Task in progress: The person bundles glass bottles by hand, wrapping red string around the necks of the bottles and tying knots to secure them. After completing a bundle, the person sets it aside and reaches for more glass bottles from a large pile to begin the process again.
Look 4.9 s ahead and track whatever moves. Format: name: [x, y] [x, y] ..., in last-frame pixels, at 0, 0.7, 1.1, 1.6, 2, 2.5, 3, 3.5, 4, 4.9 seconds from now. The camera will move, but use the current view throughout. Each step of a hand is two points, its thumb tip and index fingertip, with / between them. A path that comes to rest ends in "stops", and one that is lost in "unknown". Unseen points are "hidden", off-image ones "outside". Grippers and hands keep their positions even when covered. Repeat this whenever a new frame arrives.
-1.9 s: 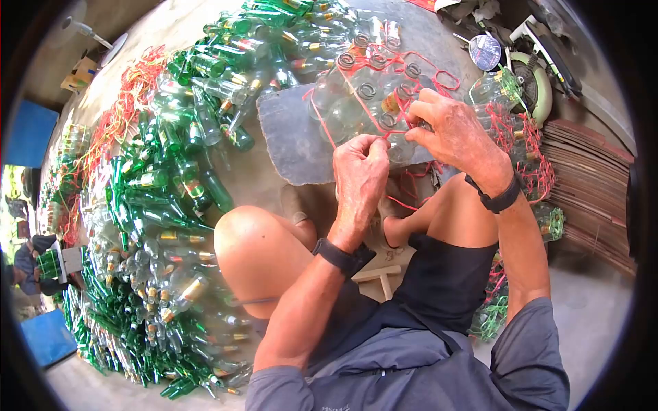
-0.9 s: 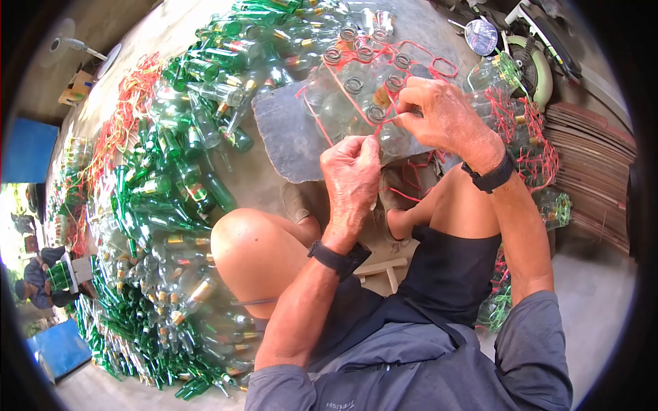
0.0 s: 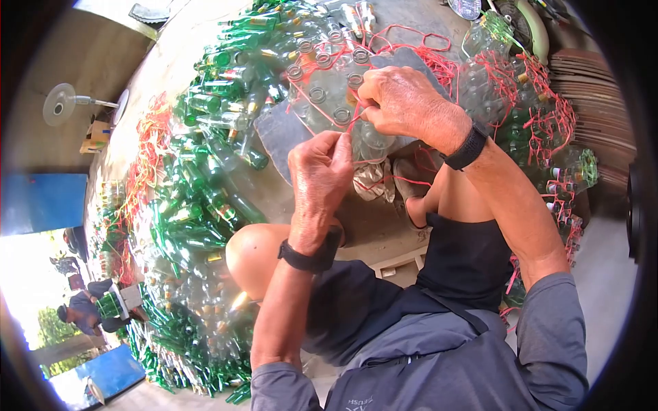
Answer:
bundle of clear glass bottles: [337, 101] [344, 96] [343, 96] [339, 92] [339, 92] [340, 96] [340, 105] [337, 102] [336, 100] [324, 104]
red string: [353, 122] [350, 111] [349, 113] [351, 116] [349, 116] [348, 118] [352, 119] [350, 118] [348, 118] [331, 114]
left hand: [343, 138]/[343, 143] [337, 97]/[332, 97] [333, 99]/[326, 100] [333, 100]/[326, 104] [329, 108]/[325, 109] [325, 115]/[321, 114] [330, 117]/[328, 116] [328, 115]/[336, 116] stops
right hand: [374, 106]/[376, 102] [374, 108]/[372, 102] [372, 106]/[369, 101] [369, 108]/[371, 99] [368, 109]/[368, 100] [371, 113]/[377, 105] [381, 118]/[376, 104] [385, 118]/[381, 100] [383, 123]/[382, 103] [343, 96]/[336, 100]

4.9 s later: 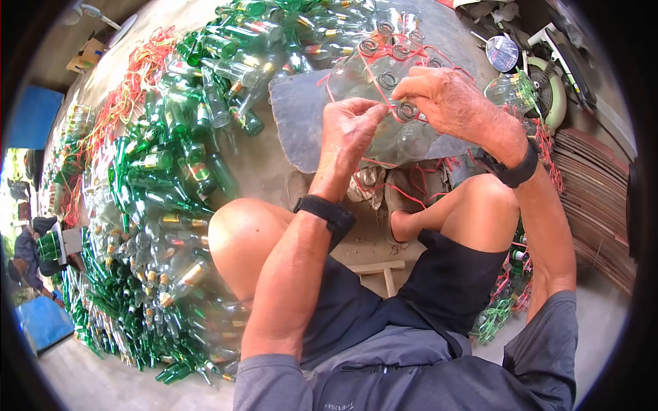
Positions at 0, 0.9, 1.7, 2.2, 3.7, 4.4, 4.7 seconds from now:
red string: [392, 105] [389, 103] [394, 103] [397, 101] [407, 95] stops
right hand: [417, 95]/[405, 94] [421, 110]/[386, 106] [424, 100]/[419, 94] [416, 96]/[420, 91] [443, 76]/[437, 71] [439, 78]/[432, 73] [441, 78]/[430, 76]

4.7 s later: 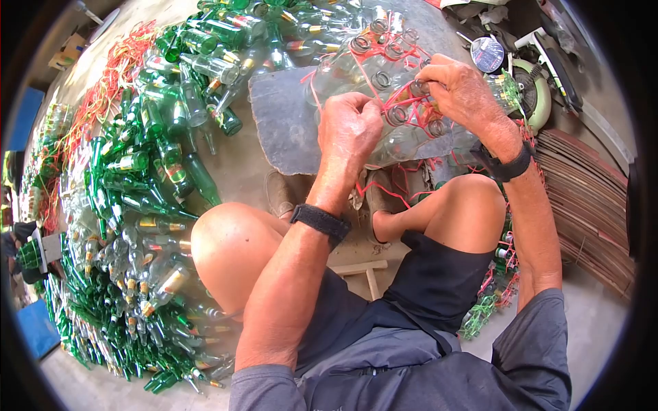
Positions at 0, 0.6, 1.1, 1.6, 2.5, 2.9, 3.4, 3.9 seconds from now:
red string: [393, 99] [382, 102] [385, 101] [386, 97] [385, 99] [383, 103] [384, 105] [404, 108]
left hand: [374, 104]/[376, 109] [359, 102]/[360, 107] [369, 101]/[361, 103] [367, 96]/[363, 94] [366, 102]/[365, 83] [380, 112]/[374, 94] [387, 120]/[374, 103] [393, 110]/[386, 113]
right hand: [434, 80]/[422, 77] [437, 85]/[427, 81] [425, 129]/[436, 114] [422, 129]/[437, 107] [432, 128]/[441, 115] [439, 108]/[437, 89] [446, 101]/[443, 81] [416, 116]/[421, 109]

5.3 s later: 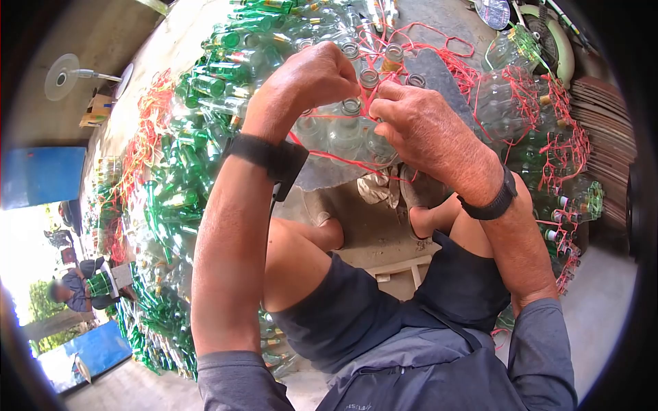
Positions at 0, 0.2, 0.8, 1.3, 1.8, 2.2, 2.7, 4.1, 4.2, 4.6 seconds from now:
bundle of clear glass bottles: [355, 111] [355, 112] [351, 113] [347, 111] [343, 111] [336, 109] [334, 108] [325, 116] stops
red string: [365, 103] [365, 104] [360, 110] [354, 118] [338, 113] [333, 120] [332, 118] [327, 113] stops
left hand: [352, 91]/[345, 88] [345, 90]/[345, 87] [328, 95]/[327, 95] [330, 112]/[328, 115] [324, 116]/[327, 115] [321, 127]/[323, 125] [325, 127]/[329, 122] [324, 119]/[327, 130] stops
right hand: [386, 122]/[381, 115] [386, 124]/[380, 116] [384, 123]/[380, 110] [384, 122]/[381, 109] [381, 127]/[376, 110] [381, 128]/[378, 111] [379, 126]/[373, 106] [345, 101]/[333, 113] [345, 102]/[335, 110] [340, 101]/[335, 99]

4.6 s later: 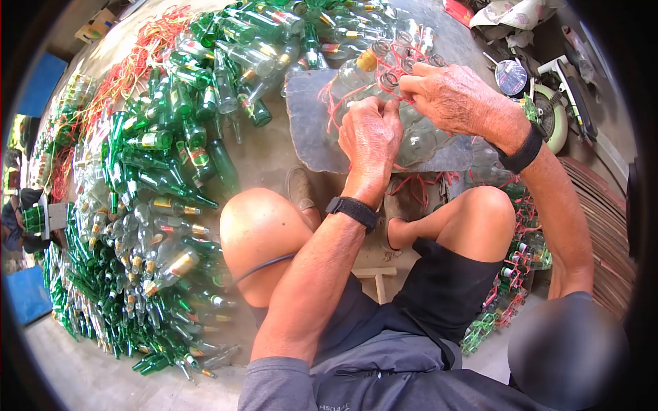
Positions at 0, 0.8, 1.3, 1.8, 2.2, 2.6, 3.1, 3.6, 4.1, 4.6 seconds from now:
red string: [399, 99] [403, 98] [405, 100] [409, 100] [414, 94] [411, 90] [410, 90] [405, 92] [403, 97] [398, 98]
left hand: [394, 103]/[384, 116] [400, 97]/[390, 109] [404, 104]/[395, 111] [403, 105]/[394, 111] [404, 103]/[398, 108] [403, 102]/[397, 105] [403, 102]/[399, 105] [400, 102]/[396, 107] [394, 107]/[391, 118] [386, 113]/[384, 121]
right hand: [422, 97]/[413, 93] [425, 96]/[429, 90] [417, 102]/[422, 103] [416, 89]/[419, 78] [433, 72]/[439, 66] [422, 56]/[420, 50] [411, 53]/[405, 48] [412, 57]/[403, 53] [423, 62]/[405, 56] [429, 76]/[414, 61]

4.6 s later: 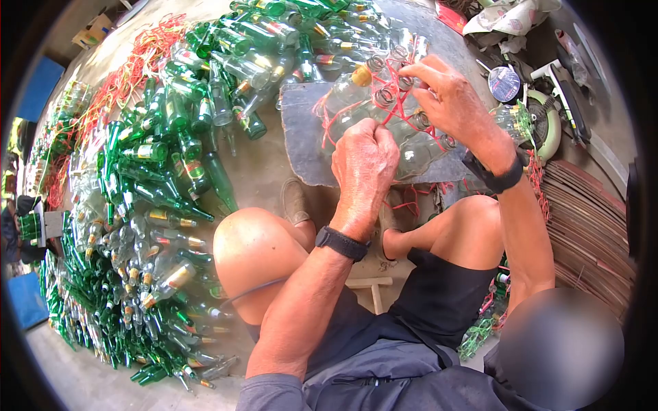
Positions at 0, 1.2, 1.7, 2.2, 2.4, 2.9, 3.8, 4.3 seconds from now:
bundle of clear glass bottles: [389, 111] [400, 121] [402, 121] [404, 122] [400, 123] [405, 128] [423, 135] [418, 139]
red string: [393, 113] [383, 119] [386, 118] [390, 125] [397, 135] [401, 140] [394, 140] [391, 133]
left hand: [381, 129]/[379, 136] [373, 127]/[374, 129] [378, 128]/[377, 128] [385, 136]/[382, 135] [392, 146]/[391, 145] [398, 148]/[396, 147] [396, 147]/[389, 142] [390, 138]/[385, 137]
right hand: [424, 91]/[408, 76] [429, 139]/[432, 115] [439, 153]/[449, 133] [444, 151]/[456, 137] [451, 141]/[459, 128] [473, 154]/[474, 129] [417, 342]/[423, 335] [425, 303]/[432, 299]

